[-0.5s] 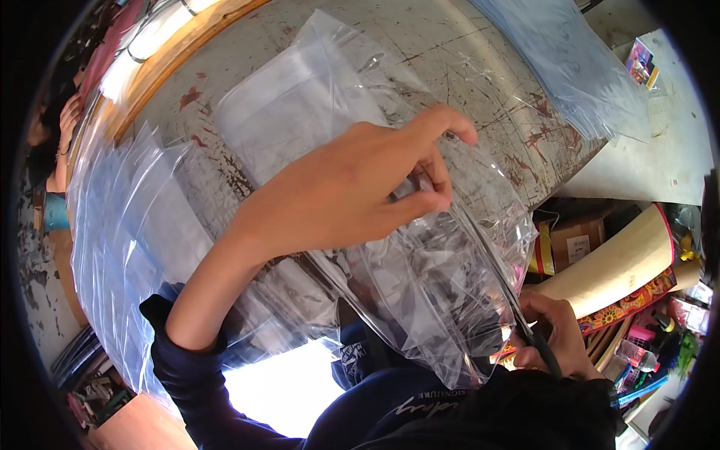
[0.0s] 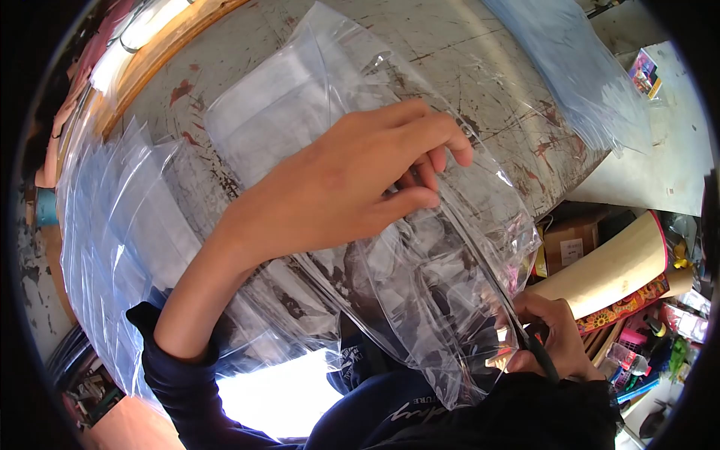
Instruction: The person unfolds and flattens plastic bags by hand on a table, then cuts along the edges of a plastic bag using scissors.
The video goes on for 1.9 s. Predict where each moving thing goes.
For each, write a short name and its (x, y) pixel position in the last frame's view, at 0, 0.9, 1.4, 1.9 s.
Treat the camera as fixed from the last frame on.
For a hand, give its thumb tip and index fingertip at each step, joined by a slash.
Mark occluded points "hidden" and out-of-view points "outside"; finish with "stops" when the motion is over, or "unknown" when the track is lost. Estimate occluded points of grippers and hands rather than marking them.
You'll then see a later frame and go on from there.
left hand: (422, 197)/(461, 162) (425, 197)/(453, 173) (436, 212)/(443, 197) (435, 211)/(443, 199)

